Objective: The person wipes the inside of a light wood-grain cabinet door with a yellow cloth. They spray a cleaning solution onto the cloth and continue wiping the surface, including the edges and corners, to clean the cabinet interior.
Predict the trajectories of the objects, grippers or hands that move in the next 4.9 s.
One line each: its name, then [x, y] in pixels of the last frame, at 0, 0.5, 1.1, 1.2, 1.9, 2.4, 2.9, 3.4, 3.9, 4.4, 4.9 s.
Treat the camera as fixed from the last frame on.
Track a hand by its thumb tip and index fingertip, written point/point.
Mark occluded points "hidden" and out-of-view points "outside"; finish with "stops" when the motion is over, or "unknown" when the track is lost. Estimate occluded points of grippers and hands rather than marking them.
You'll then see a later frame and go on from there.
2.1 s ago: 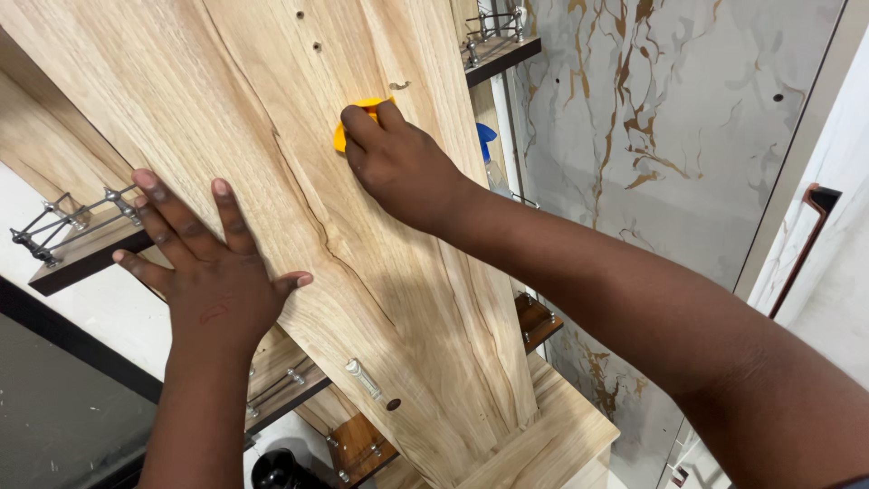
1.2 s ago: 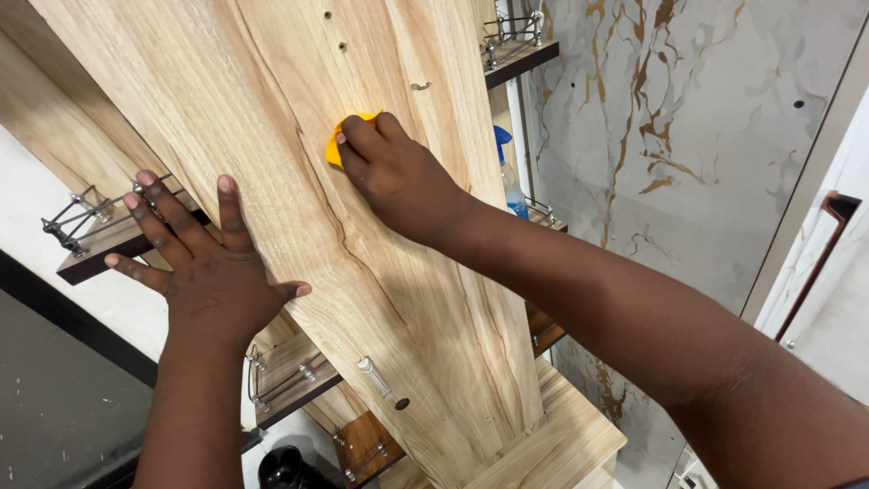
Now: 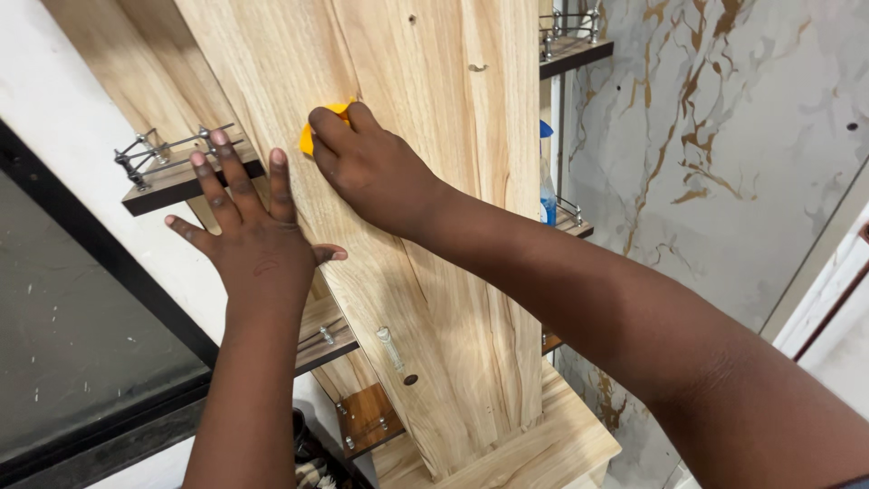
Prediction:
yellow cloth: [318, 126] [271, 127] [271, 140] [270, 140] [281, 147] [311, 166] [327, 163] [336, 155] [361, 146] [405, 135] [427, 127]
left hand: [347, 254]/[275, 147] [344, 253]/[264, 159] [331, 252]/[258, 170] [324, 249]/[258, 168] [309, 227]/[263, 160] [319, 241]/[256, 170] [300, 208]/[267, 148] [285, 224]/[257, 152] [353, 258]/[257, 148] [330, 242]/[265, 150] [329, 189]/[305, 141]
right hand: [333, 161]/[320, 138] [275, 171]/[277, 155] [275, 184]/[264, 164] [274, 184]/[260, 163] [274, 200]/[244, 164] [322, 231]/[321, 201] [331, 210]/[329, 193] [344, 188]/[341, 167] [370, 170]/[369, 147] [408, 154]/[410, 134] [431, 150]/[431, 131]

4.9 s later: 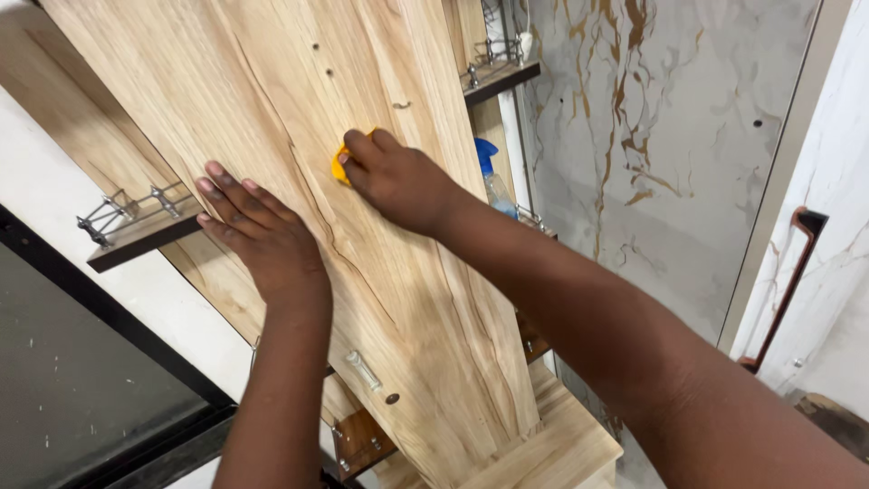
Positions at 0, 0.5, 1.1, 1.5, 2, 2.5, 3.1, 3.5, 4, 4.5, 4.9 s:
yellow cloth: [345, 158] [398, 140] [440, 128] [458, 120] [469, 122] [462, 133] [459, 130] [455, 142] [363, 181] [336, 194] [306, 198]
left hand: [271, 221]/[242, 179] [277, 222]/[296, 160] [272, 229]/[305, 170] [267, 235]/[302, 170] [265, 237]/[301, 173] [257, 252]/[263, 179] [300, 276]/[249, 170] [263, 242]/[249, 178] [287, 274]/[233, 204] [286, 279]/[232, 204] [305, 290]/[238, 203]
right hand: [352, 178]/[350, 161] [408, 157]/[395, 138] [447, 142]/[437, 122] [459, 134]/[454, 118] [474, 139]/[480, 117] [465, 139]/[477, 122] [457, 167]/[471, 116] [463, 144]/[465, 137] [387, 193]/[374, 182] [356, 206]/[348, 198] [323, 210]/[318, 199]

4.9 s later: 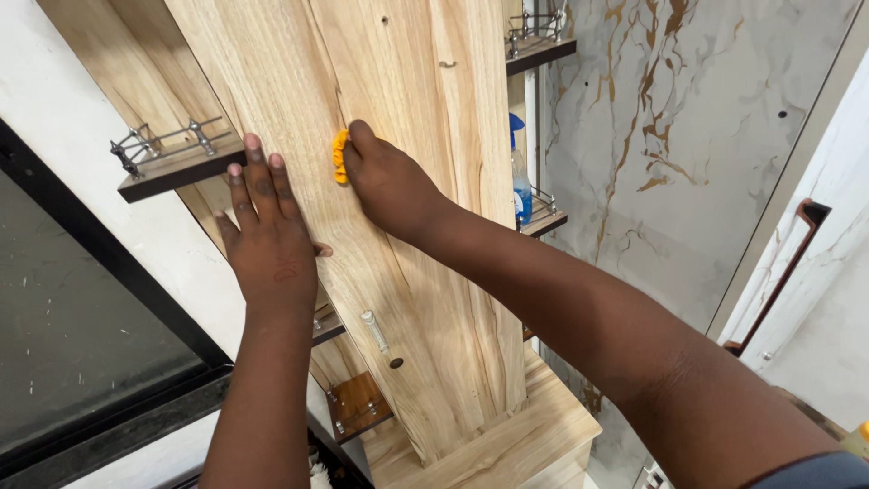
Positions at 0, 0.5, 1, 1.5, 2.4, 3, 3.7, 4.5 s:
yellow cloth: [341, 156] [284, 170] [279, 162] [280, 173] [283, 190] [327, 179] [309, 186] [354, 174]
left hand: [328, 252]/[270, 156] [324, 257]/[249, 144] [300, 223]/[238, 137] [251, 198]/[250, 142] [257, 198]/[245, 135] [269, 188]/[239, 132] [311, 219]/[307, 207] [341, 194]/[334, 198]
right hand: [357, 170]/[353, 158] [300, 187]/[296, 174] [275, 206]/[262, 177] [254, 205]/[244, 176] [283, 231]/[276, 213] [307, 216]/[304, 203] [323, 212]/[317, 196] [365, 204]/[359, 197]

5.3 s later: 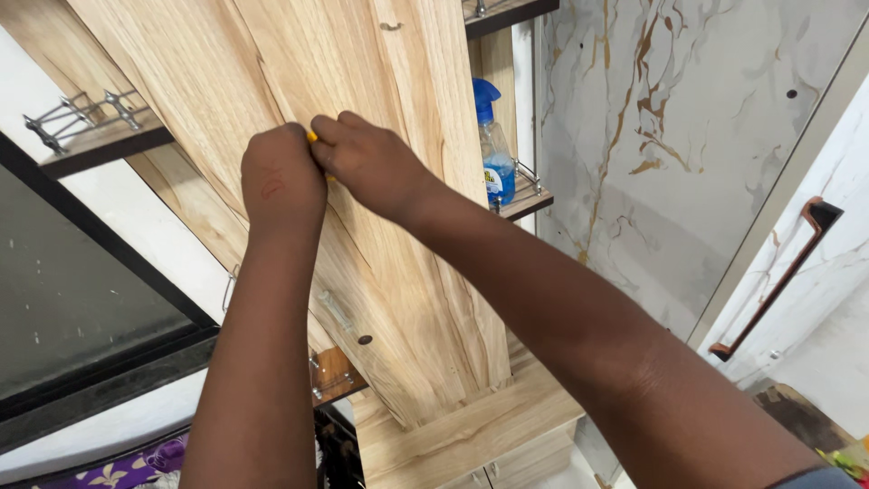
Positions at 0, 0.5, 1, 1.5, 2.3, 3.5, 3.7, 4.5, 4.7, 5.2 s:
yellow cloth: [314, 139] [343, 133] [383, 107] [432, 99] [462, 95] [456, 102] [451, 105] [388, 138] [373, 146] [317, 159]
left hand: [308, 149]/[306, 157] [333, 141]/[334, 150] [376, 113]/[374, 126] [424, 98]/[421, 114] [456, 94]/[449, 104] [450, 120]/[443, 121] [444, 120]/[438, 125] [384, 159]/[379, 165] [367, 166]/[363, 170] [311, 184]/[311, 183]
right hand: [324, 163]/[323, 157] [363, 156]/[352, 144] [399, 125]/[388, 120] [442, 108]/[436, 105] [486, 102]/[466, 94] [467, 129]/[461, 120] [459, 132]/[456, 124] [404, 172]/[402, 166] [387, 174]/[385, 167] [332, 183]/[329, 182]

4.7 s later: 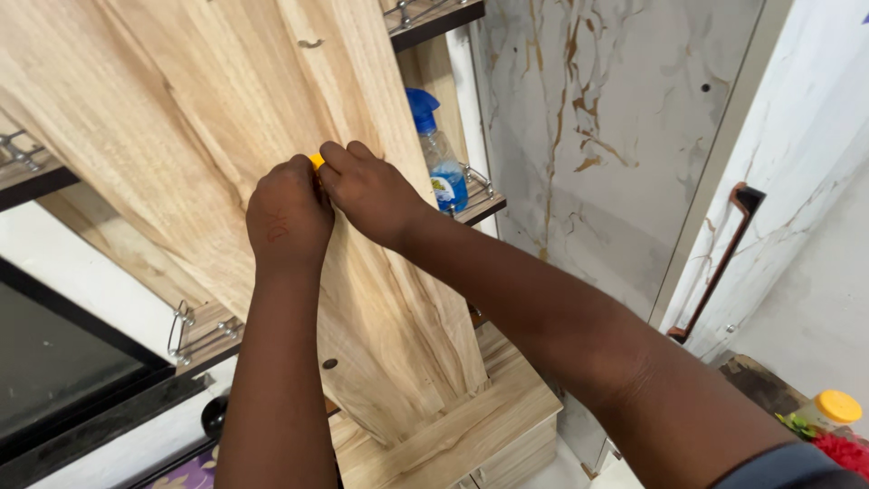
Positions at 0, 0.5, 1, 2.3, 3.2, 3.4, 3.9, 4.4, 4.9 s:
yellow cloth: [318, 162] [259, 180] [197, 199] [185, 310] [309, 227] [329, 249] [381, 220] [462, 240] [438, 232]
left hand: [314, 183]/[310, 187] [256, 206]/[256, 205] [195, 223]/[198, 223] [191, 308]/[184, 300] [274, 200]/[259, 207] [307, 192]/[294, 206] [338, 188]/[342, 191] [434, 221]/[424, 173] [426, 218]/[430, 212]
right hand: [335, 189]/[332, 182] [277, 205]/[274, 203] [222, 224]/[214, 224] [195, 301]/[177, 304] [337, 171]/[316, 208] [354, 224]/[341, 229] [420, 186]/[413, 185] [434, 174]/[422, 172] [464, 178]/[450, 168]

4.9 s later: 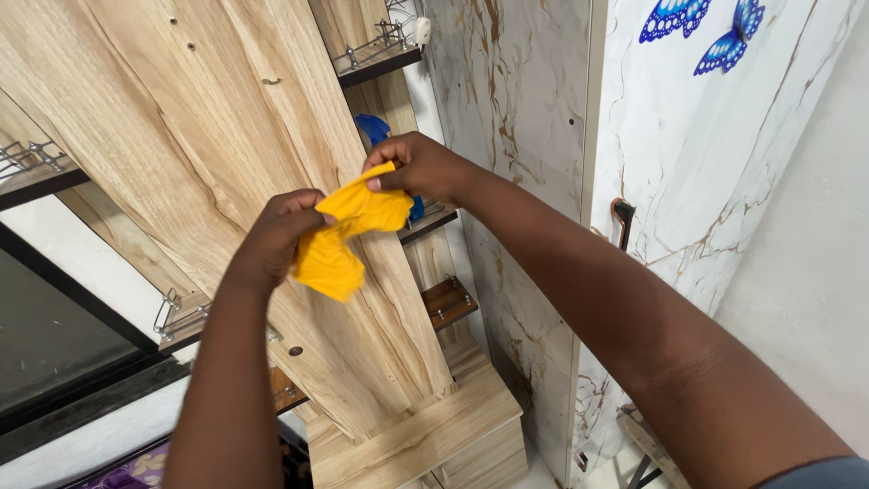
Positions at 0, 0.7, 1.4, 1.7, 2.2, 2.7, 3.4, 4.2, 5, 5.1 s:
yellow cloth: [348, 228] [343, 193] [333, 205] [312, 185] [326, 167] [337, 165] [355, 152] [391, 150] [368, 138] [362, 139]
blue spray bottle: [380, 144] [380, 144] [380, 144] [380, 144] [374, 186] [380, 189] [431, 156] [478, 176] [485, 185] [481, 185]
left hand: [332, 214]/[342, 212] [334, 216]/[326, 172] [302, 182]/[314, 163] [299, 176]/[304, 148] [320, 174]/[320, 142] [336, 173]/[335, 147] [348, 154]/[344, 131] [362, 138]/[377, 124] [331, 132]/[347, 112] [325, 133]/[342, 113]
right hand: [370, 186]/[364, 179] [397, 123]/[390, 169] [424, 163]/[421, 168] [418, 182]/[430, 175] [372, 166]/[379, 142] [366, 163]/[379, 146] [414, 125]/[418, 104] [434, 152]/[438, 144] stops

